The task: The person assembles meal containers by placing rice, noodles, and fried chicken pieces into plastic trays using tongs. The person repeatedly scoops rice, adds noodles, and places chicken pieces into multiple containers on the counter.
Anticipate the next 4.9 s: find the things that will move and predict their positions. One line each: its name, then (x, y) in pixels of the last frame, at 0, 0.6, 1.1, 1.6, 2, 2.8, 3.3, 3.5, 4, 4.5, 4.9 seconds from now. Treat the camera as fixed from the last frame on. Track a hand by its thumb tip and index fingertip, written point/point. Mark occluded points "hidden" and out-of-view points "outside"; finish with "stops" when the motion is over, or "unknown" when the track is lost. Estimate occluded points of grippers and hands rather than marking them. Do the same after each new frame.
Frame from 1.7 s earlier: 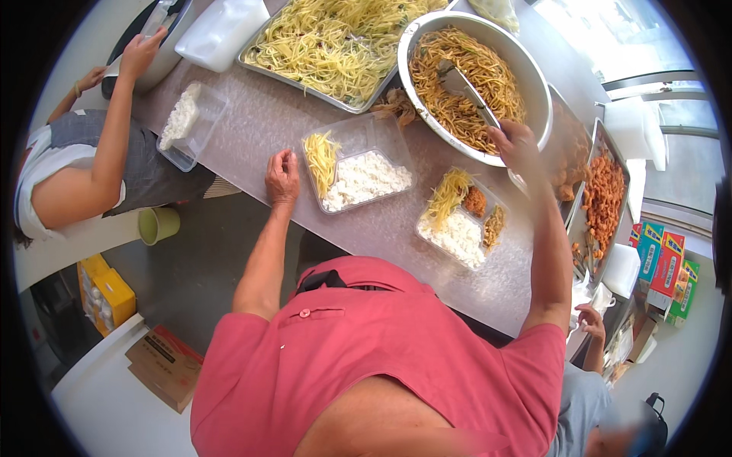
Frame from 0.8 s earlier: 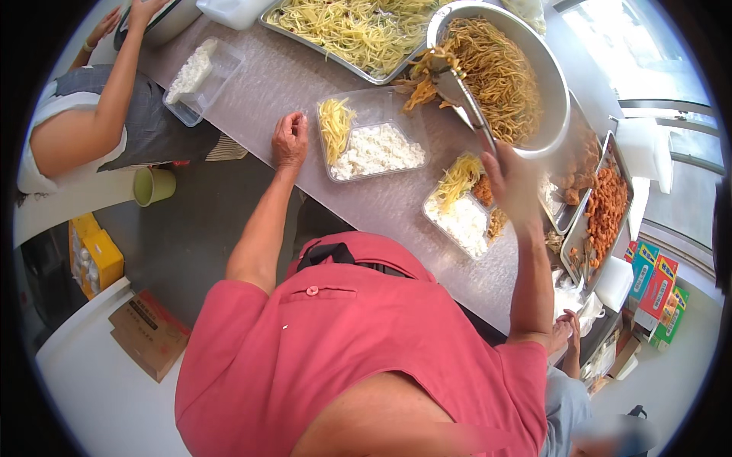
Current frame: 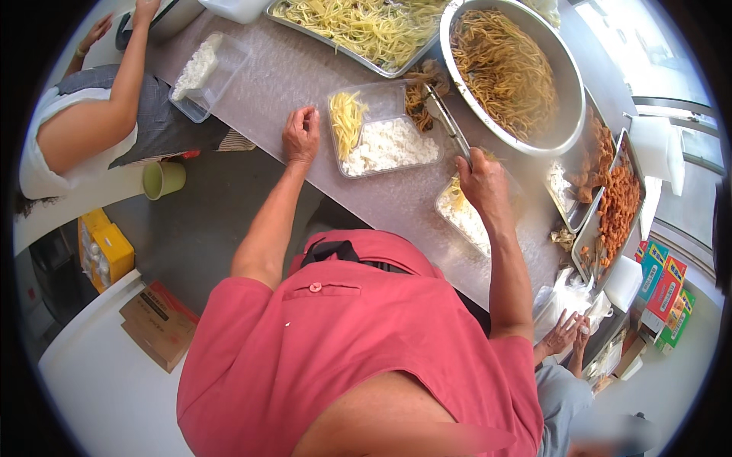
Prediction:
metal tongs: (447, 121) (454, 115) (483, 83) (496, 84) (508, 91) (506, 85) (514, 90) (516, 94) (530, 96) (519, 119) (445, 155)
clear meal tray with rice and yellow shreds: (383, 128) (383, 128) (383, 128) (383, 128) (383, 128) (383, 128) (383, 128) (383, 128) (386, 128) (387, 144) (391, 158)
portion of brown noodles: (419, 106) (419, 104) (419, 104) (419, 104) (419, 104) (419, 104) (419, 104) (419, 104) (419, 106) (419, 120) (418, 131)
portion of brown noodles with green pepper: hidden hidden hidden (473, 53) (483, 50) (487, 52) (498, 48) (499, 52) (514, 47) (488, 69) (423, 122)
left hand: (316, 112)/(311, 110) (315, 119)/(313, 115) (318, 125)/(318, 120) (321, 125)/(319, 120) (322, 122)/(321, 118) (322, 123)/(321, 120) (324, 122)/(323, 118) (331, 125)/(330, 118) (336, 135)/(339, 113) (338, 152)/(337, 129) (342, 165)/(336, 141)
right hand: (457, 161)/(472, 164) (463, 164)/(478, 169) (490, 104)/(502, 110) (507, 116)/(512, 125) (520, 125)/(532, 135) (515, 118)/(522, 123) (521, 129)/(532, 138) (522, 133)/(532, 141) (535, 139)/(542, 142) (524, 182)/(532, 173) (458, 191)/(471, 193)

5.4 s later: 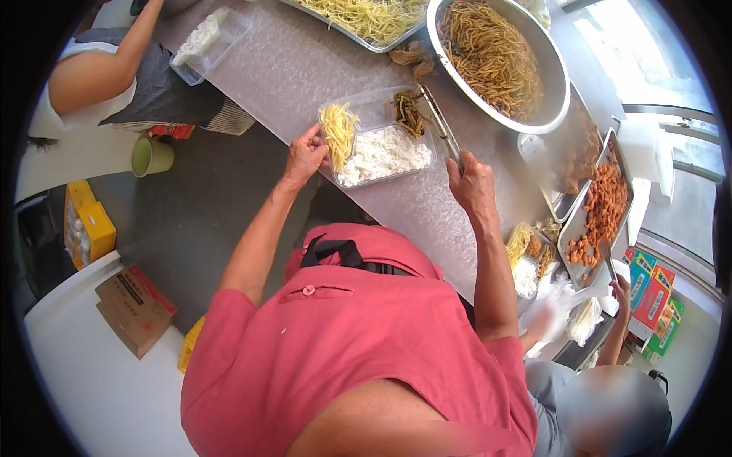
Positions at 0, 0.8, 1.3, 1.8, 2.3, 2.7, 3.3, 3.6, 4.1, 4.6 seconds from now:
metal tongs: (440, 126) (463, 157) (491, 164) (484, 154) (481, 154) (454, 155) (456, 132) (512, 126) (547, 130) (532, 142)
clear meal tray with rice and yellow shreds: (375, 137) (406, 140) (406, 140) (406, 140) (406, 140) (406, 140) (376, 129) (390, 133) (422, 150) (422, 150)
portion of brown noodles: (408, 115) (443, 127) (443, 127) (443, 127) (443, 127) (443, 127) (417, 119) (436, 131) (464, 156) (464, 156)
portion of brown noodles with green pepper: (408, 109) (445, 119) (445, 119) (445, 119) (445, 119) (445, 119) (417, 112) (439, 123) (468, 149) (468, 149)
left hand: (326, 145)/(321, 122) (366, 98)/(363, 86) (408, 76)/(406, 74) (410, 100)/(420, 95) (406, 96)/(409, 92) (412, 87)/(424, 81) (322, 109)/(316, 92) (348, 106)/(349, 85) (376, 113)/(375, 94) (369, 112)/(370, 96)
right hand: (448, 161)/(461, 167) (460, 198)/(471, 202) (479, 203)/(491, 199) (473, 198)/(485, 197) (471, 197)/(482, 200) (454, 192)/(462, 199) (449, 175)/(461, 181) (491, 164)/(499, 168) (535, 152)/(541, 163) (527, 167)/(532, 175)

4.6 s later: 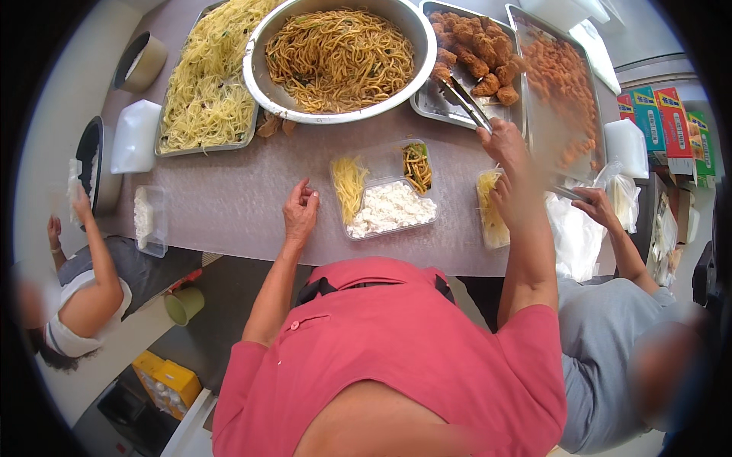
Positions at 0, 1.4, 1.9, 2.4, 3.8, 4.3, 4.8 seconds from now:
metal tongs: (465, 103) (387, 164) (374, 174) (276, 173) (218, 117) (215, 153) (228, 172)
clear meal tray with rice: (150, 221) (150, 221) (150, 221) (144, 227) (194, 199) (205, 197) (214, 196)
portion of brown noodles: (417, 169) (404, 174) hidden hidden (349, 167) stops
portion of brown noodles with green pepper: (416, 160) (397, 161) (389, 159) (380, 158) stops
fried chicken piece: (441, 72) (354, 172) (342, 174) hidden hidden hidden (304, 176)
portion of pale yellow shreds: hidden hidden hidden hidden (203, 115) (200, 163) (211, 169)
left hand: (315, 194)/(308, 180) (305, 193)/(296, 181) (233, 210)/(225, 203) (167, 245)/(162, 250) (198, 225)/(193, 222) (199, 225)/(194, 219) (184, 223)/(174, 222)
right hand: (480, 131)/(492, 133) (415, 190)/(430, 184) (399, 206)/(417, 202) (299, 203)/(308, 195) (232, 129)/(243, 139) (234, 170)/(248, 172) (249, 184)/(250, 167)

